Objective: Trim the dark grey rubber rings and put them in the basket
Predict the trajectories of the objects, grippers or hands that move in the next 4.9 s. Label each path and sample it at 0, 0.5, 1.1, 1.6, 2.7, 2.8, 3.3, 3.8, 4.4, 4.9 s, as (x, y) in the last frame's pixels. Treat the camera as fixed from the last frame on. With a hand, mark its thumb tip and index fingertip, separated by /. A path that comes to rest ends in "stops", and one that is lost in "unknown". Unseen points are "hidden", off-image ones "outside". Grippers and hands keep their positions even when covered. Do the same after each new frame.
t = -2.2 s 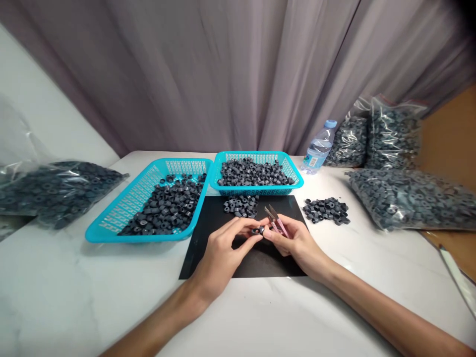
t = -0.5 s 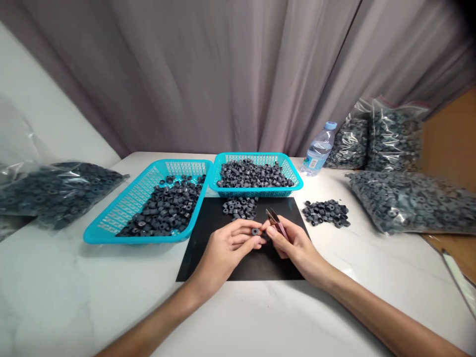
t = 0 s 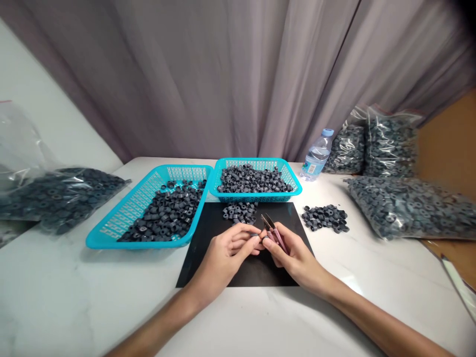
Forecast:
pink thread snips: (274, 232) (275, 235) (278, 233) (282, 227) (280, 234) (283, 228) (286, 222) (275, 223) stops
dark grey rubber ring pair: hidden hidden (261, 242) (262, 236) (262, 240) (262, 238) (264, 247) (261, 250) (260, 255) (260, 255)
left hand: (260, 239)/(262, 236) (196, 198)/(198, 184) (263, 246)/(261, 239) (260, 241)/(261, 235) (265, 246)/(269, 238) (265, 242)/(266, 236) (263, 246)/(273, 244) (257, 245)/(271, 246) (257, 253)/(270, 251) (258, 256)/(270, 254)
right hand: (266, 241)/(264, 244) (265, 237)/(261, 239) (266, 241)/(264, 241) (271, 236)/(268, 233) (270, 239)/(267, 242) (276, 229)/(270, 236) (277, 223)/(273, 233) (278, 228)/(269, 219) (266, 246)/(254, 223) (260, 254)/(248, 231)

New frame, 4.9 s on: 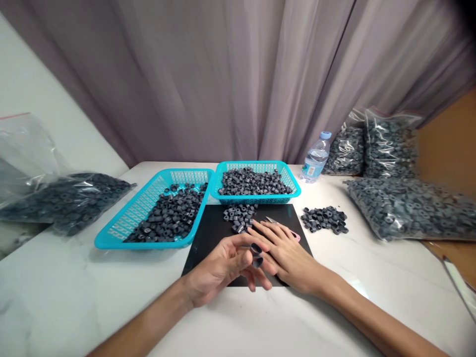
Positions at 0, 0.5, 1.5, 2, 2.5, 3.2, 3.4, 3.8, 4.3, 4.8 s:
dark grey rubber ring: hidden hidden (263, 243) (258, 238) (260, 238) (259, 233) (259, 233) hidden hidden hidden
left hand: (254, 255)/(266, 254) (194, 201)/(194, 197) (261, 249)/(263, 244) (261, 246)/(256, 235) (263, 246)/(258, 236) (258, 237)/(260, 234) (257, 234)/(261, 236) (200, 200)/(202, 193) (265, 254)/(264, 242) (261, 247)/(263, 244)
right hand: (259, 255)/(248, 232) (262, 251)/(252, 235) (269, 243)/(265, 242) (274, 232)/(267, 233) (273, 233)/(265, 235) (275, 231)/(267, 236) (275, 231)/(267, 235) (274, 233)/(266, 237) (269, 241)/(264, 239) (269, 242)/(266, 240)

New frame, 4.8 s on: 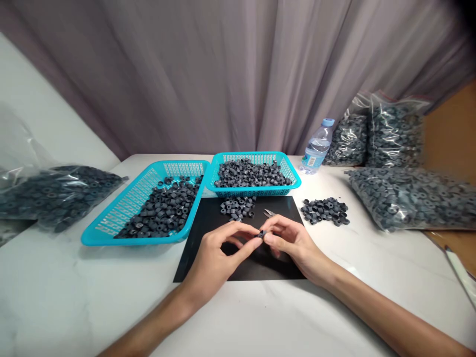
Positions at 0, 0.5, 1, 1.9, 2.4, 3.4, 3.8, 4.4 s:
left hand: (258, 241)/(260, 238) (250, 234)/(252, 234) (256, 238)/(258, 232) (259, 242)/(256, 233) (199, 201)/(196, 177) (251, 245)/(262, 237) (251, 239)/(257, 233) (255, 236)/(258, 231)

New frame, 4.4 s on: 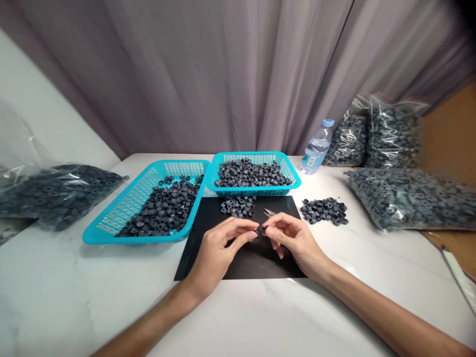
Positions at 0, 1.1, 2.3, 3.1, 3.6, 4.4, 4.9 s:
left hand: (255, 235)/(259, 230) (257, 237)/(256, 232) (258, 242)/(261, 236) (263, 236)/(265, 235) (177, 192)/(170, 190) (248, 232)/(252, 231) (250, 234)/(254, 233)
right hand: (266, 231)/(266, 230) (262, 234)/(257, 231) (270, 230)/(263, 230) (268, 236)/(252, 225) (259, 239)/(247, 222) (265, 233)/(261, 226) (264, 230)/(260, 231)

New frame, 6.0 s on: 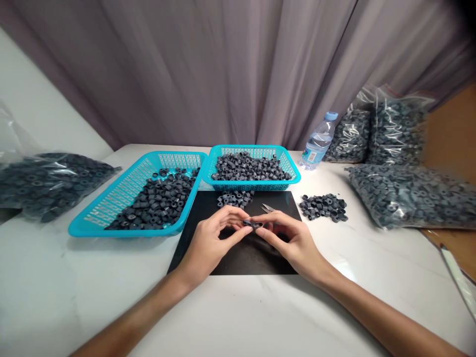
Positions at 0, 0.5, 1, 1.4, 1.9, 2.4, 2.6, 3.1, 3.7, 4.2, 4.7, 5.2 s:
left hand: (250, 227)/(248, 220) (252, 230)/(250, 219) (252, 231)/(254, 220) (254, 234)/(255, 227) (256, 231)/(255, 226) (250, 222)/(256, 228) (243, 215)/(256, 226) (256, 232)/(254, 231) (199, 196)/(203, 185) (237, 222)/(242, 218) (235, 225)/(242, 218) (247, 233)/(246, 213)
right hand: (259, 230)/(251, 222) (262, 229)/(253, 219) (261, 231)/(255, 220) (259, 231)/(256, 227) (262, 227)/(259, 230) (262, 222)/(262, 235) (262, 223)/(263, 236) (258, 226)/(257, 240) (255, 223)/(250, 206) (250, 218)/(248, 199) (250, 199)/(249, 204) (256, 221)/(255, 226)

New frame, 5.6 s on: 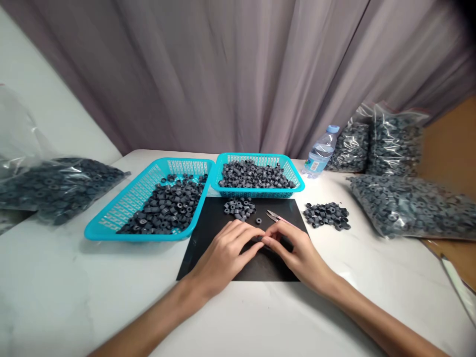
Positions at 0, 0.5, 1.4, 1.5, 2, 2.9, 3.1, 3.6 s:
dark grey rubber ring: hidden (264, 230) (261, 233) (261, 233) (257, 226) (255, 229) (248, 243) (241, 287)
left hand: (260, 244)/(264, 242) (261, 234)/(264, 226) (263, 238)/(266, 231) (263, 239)/(266, 229) (258, 232)/(261, 224) (253, 221)/(264, 229) (254, 224)/(266, 232) (262, 238)/(258, 254)
right hand: (264, 238)/(266, 243) (272, 233)/(273, 230) (271, 238)/(265, 232) (271, 238)/(265, 234) (273, 231)/(269, 233) (275, 228)/(276, 236) (274, 229)/(276, 236) (266, 265)/(266, 264)

